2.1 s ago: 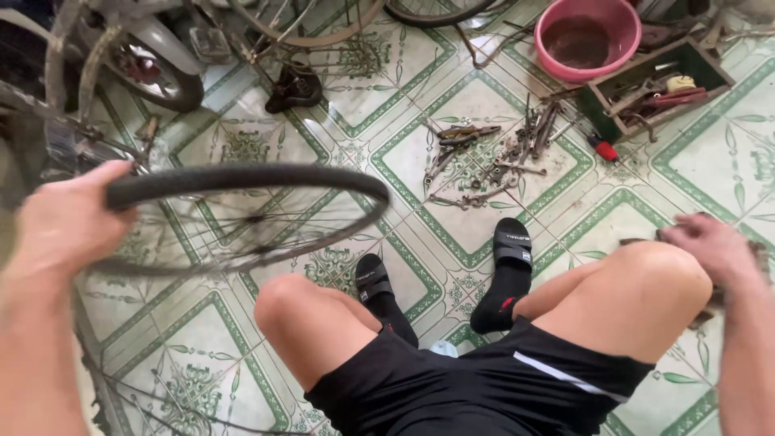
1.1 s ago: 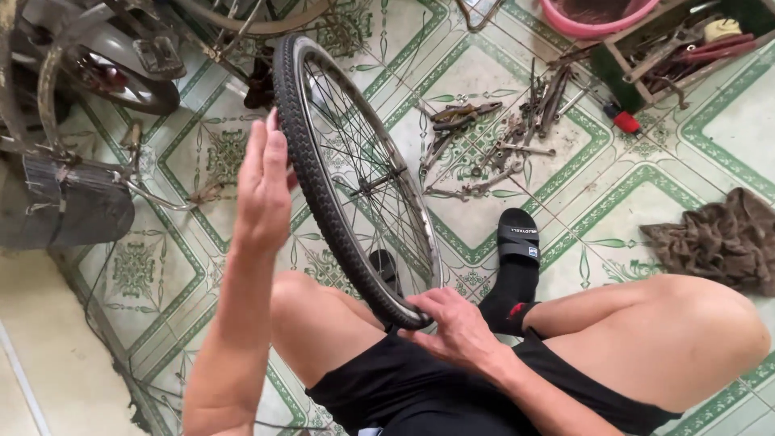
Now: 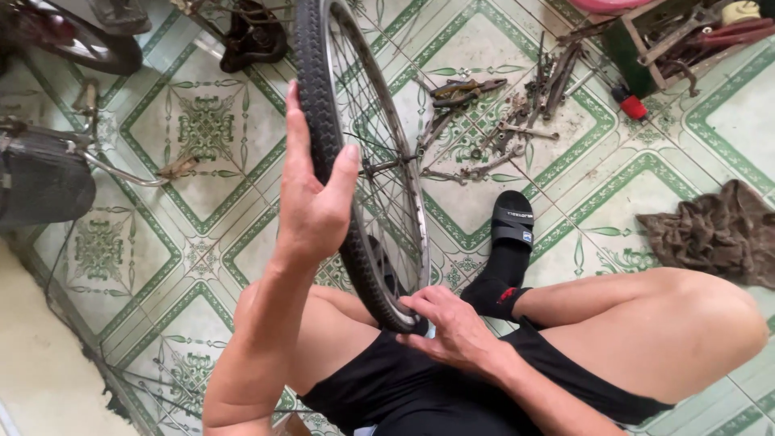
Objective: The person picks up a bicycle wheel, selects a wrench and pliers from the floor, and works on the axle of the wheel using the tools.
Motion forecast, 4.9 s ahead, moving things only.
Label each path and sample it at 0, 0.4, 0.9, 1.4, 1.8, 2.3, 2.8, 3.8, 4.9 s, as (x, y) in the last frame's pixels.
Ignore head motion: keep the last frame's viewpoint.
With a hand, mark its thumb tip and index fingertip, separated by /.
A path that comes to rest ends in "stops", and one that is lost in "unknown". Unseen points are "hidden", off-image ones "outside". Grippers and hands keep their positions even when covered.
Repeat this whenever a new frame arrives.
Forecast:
bicycle wheel: (378, 167) (383, 156) (392, 113) (383, 120) (380, 120) (381, 120) (371, 131) (370, 104) (357, 112)
silver open-end wrench: (530, 132) (530, 132) (530, 132) (510, 127) (510, 129) (517, 141) (504, 162) hidden hidden
left hand: (349, 150)/(291, 81) (346, 148)/(299, 83) (308, 135)/(294, 99) (293, 154)/(267, 120) (290, 159)/(264, 122) (284, 156)/(256, 117) (281, 138)/(261, 101) (291, 134)/(265, 100) (275, 157)/(247, 108)
right hand: (403, 344)/(400, 299) (466, 235)/(470, 229) (514, 167)/(517, 158) (522, 158)/(524, 144) (523, 156)/(523, 144) (528, 164)/(534, 156) (503, 182)/(503, 179) (496, 146)/(507, 148) (501, 157)/(517, 161)

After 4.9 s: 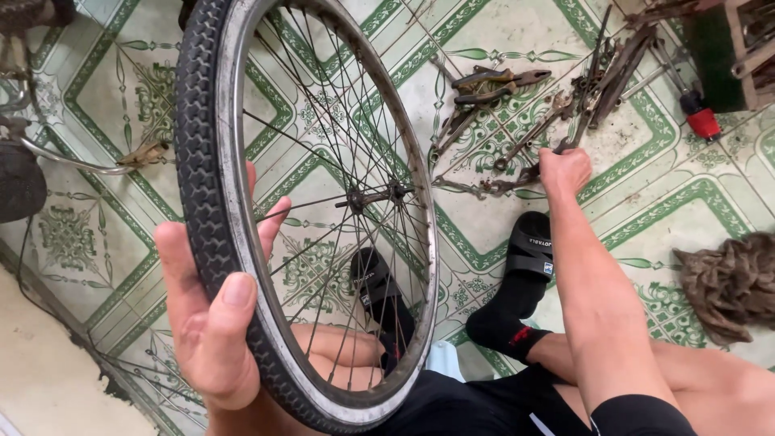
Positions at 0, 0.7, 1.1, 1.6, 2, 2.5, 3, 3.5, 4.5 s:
bicycle wheel: (372, 196) (394, 196) (395, 212) (378, 238) (377, 203) (358, 169) (368, 181) (362, 173) (373, 265)
dark open-end wrench: (457, 127) (457, 127) (457, 127) (457, 127) (457, 127) (459, 106) (479, 103) (468, 122) (430, 257)
short dark open-end wrench: (563, 148) (553, 156) (538, 168) (506, 185) (530, 161) stops
left hand: (241, 284)/(180, 225) (247, 273)/(190, 219) (247, 275)/(189, 232) (244, 275)/(201, 208) (241, 274)/(175, 217) (232, 255)/(172, 188) (237, 271)/(186, 207) (237, 267)/(174, 202) (235, 287)/(179, 224)
right hand: (543, 151)/(562, 156) (546, 164)/(554, 159) (536, 170)/(539, 166) (508, 178)/(512, 177) (464, 156)/(459, 135) (460, 119)/(474, 125) (476, 114)/(494, 107) (483, 127)/(478, 112) (424, 215)/(418, 214)

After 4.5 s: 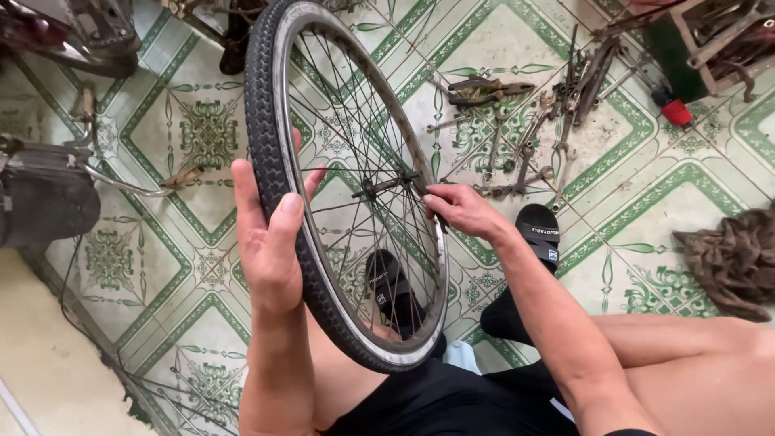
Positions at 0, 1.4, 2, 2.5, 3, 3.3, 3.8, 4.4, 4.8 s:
bicycle wheel: (383, 185) (381, 191) (365, 206) (354, 208) (360, 208) (390, 196) (420, 181) (419, 141) (399, 168)
dark open-end wrench: (426, 196) (451, 180) (440, 184) (430, 184) (431, 197) (442, 210) (489, 205) stops
left hand: (286, 200)/(255, 146) (300, 186)/(272, 137) (332, 183)/(285, 121) (336, 181)/(286, 120) (336, 186)/(288, 123) (331, 181)/(293, 127) (329, 185)/(304, 139) (329, 181)/(299, 137) (336, 175)/(310, 122)
right hand: (426, 200)/(421, 204) (468, 175)/(466, 168) (450, 181)/(452, 169) (435, 176)/(440, 168) (433, 193)/(436, 187) (442, 212)/(445, 205) (489, 207)/(493, 203) (525, 178)/(535, 176) (511, 184)/(512, 179)

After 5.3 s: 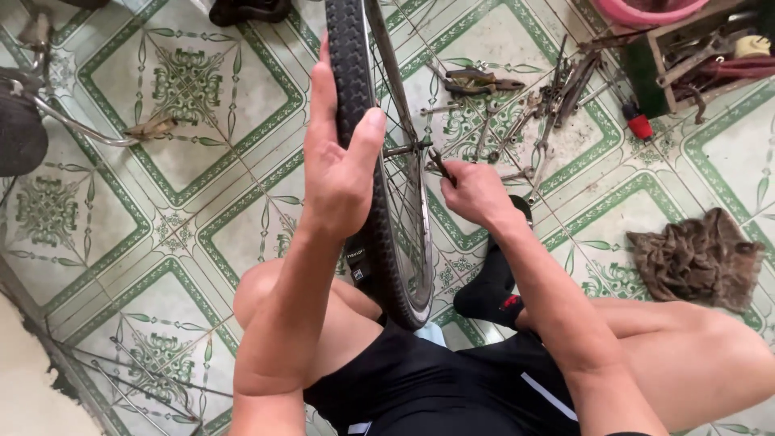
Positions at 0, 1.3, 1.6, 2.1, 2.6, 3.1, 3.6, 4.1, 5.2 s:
bicycle wheel: (395, 150) (377, 151) (389, 148) (445, 128) (447, 104) (442, 91) (384, 134) (360, 159) (438, 145)
short dark open-end wrench: (444, 170) (436, 155) (447, 157) (499, 199) (489, 205) stops
slim steel wrench: (483, 131) (483, 131) (483, 131) (483, 131) (483, 131) (487, 126) (441, 169) (418, 172) (469, 207)
left hand: (373, 112)/(330, 40) (375, 110)/(328, 49) (365, 118)/(329, 47) (366, 122)/(356, 69) (354, 130)/(342, 92) (362, 133)/(347, 76) (366, 111)/(322, 40) (365, 109)/(314, 43) (353, 137)/(345, 84)
right hand: (444, 178)/(445, 174) (434, 156)/(434, 145) (453, 164)/(455, 155) (502, 189)/(505, 191) (489, 150)/(497, 151) (472, 146)/(478, 149) (451, 193)/(451, 177) (434, 186)/(434, 172) (460, 207)/(459, 204)

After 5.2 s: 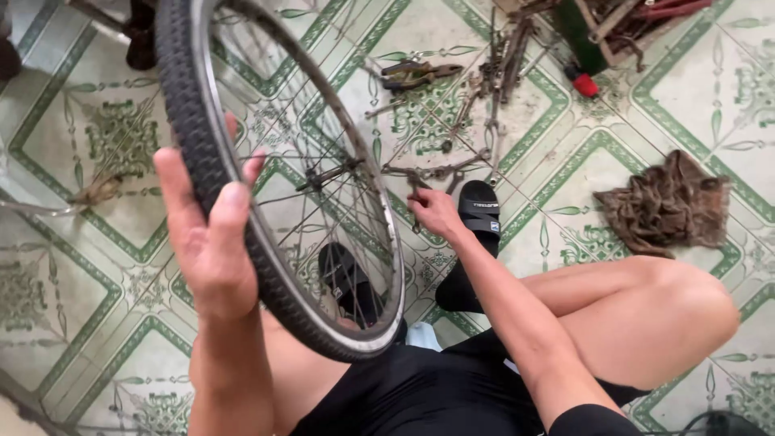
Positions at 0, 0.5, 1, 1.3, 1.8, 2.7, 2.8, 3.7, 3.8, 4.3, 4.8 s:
bicycle wheel: (329, 174) (339, 140) (318, 108) (301, 110) (312, 236) (357, 284) (352, 281) (320, 247) stops
pliers with yellow and black handles: (418, 75) (418, 75) (413, 73) (418, 88) (369, 135) (282, 297) (255, 281) (318, 275) (322, 275) (339, 257) (343, 252)
silver open-end wrench: (496, 154) (486, 137) (436, 78) (442, 84) (426, 93) (397, 139) (393, 140) (427, 138) (428, 140) (427, 143) (414, 155)
left hand: (231, 188)/(202, 137) (252, 201)/(199, 146) (279, 211)/(225, 164) (294, 214)/(246, 182) (313, 276)/(269, 179) (319, 300)/(340, 278) (297, 293)/(309, 261) (351, 278)/(357, 282) (352, 276)/(358, 283) (365, 266)/(368, 265) (367, 261)/(374, 274)
right hand: (412, 200)/(411, 197) (464, 147)/(471, 139) (414, 77)/(437, 89) (426, 89)/(431, 96) (387, 127)/(383, 107) (329, 203)/(349, 166) (327, 207)/(346, 168) (369, 197)/(370, 161) (370, 198)/(372, 161) (370, 195)/(371, 162) (359, 207)/(362, 173)

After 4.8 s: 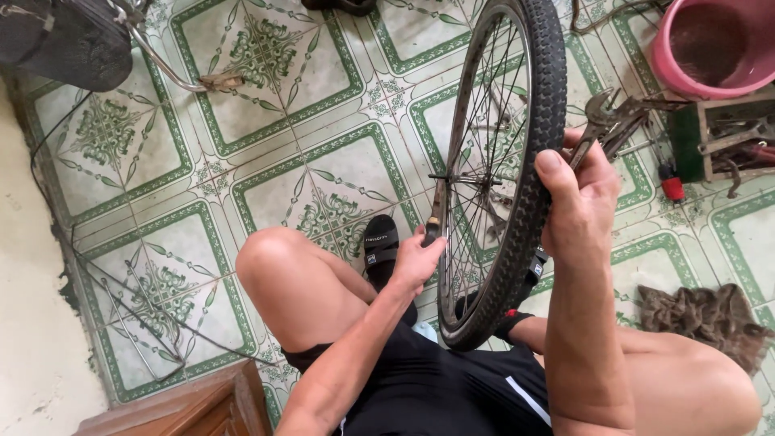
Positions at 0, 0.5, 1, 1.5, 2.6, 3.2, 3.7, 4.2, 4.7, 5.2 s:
bicycle wheel: (480, 180) (474, 181) (488, 180) (457, 186) (460, 187) (448, 191) (442, 192) (442, 196) stops
silver open-end wrench: (582, 145) (575, 151) (549, 159) (512, 215) (488, 215) (477, 221) (473, 234) stops
left hand: (442, 239)/(441, 254) (440, 234)/(438, 248) (441, 228)/(437, 219) (440, 235)/(440, 220) (443, 233)/(439, 240) (439, 250)/(437, 248) (419, 267)/(437, 234) (434, 245)/(430, 264) (430, 243)/(430, 260) (423, 243)/(431, 256)
right hand: (548, 153)/(550, 136) (541, 162)/(543, 141) (508, 172)/(513, 150) (511, 219)/(510, 206) (490, 230)/(493, 205) (480, 238)/(478, 215) (475, 245)/(473, 226) stops

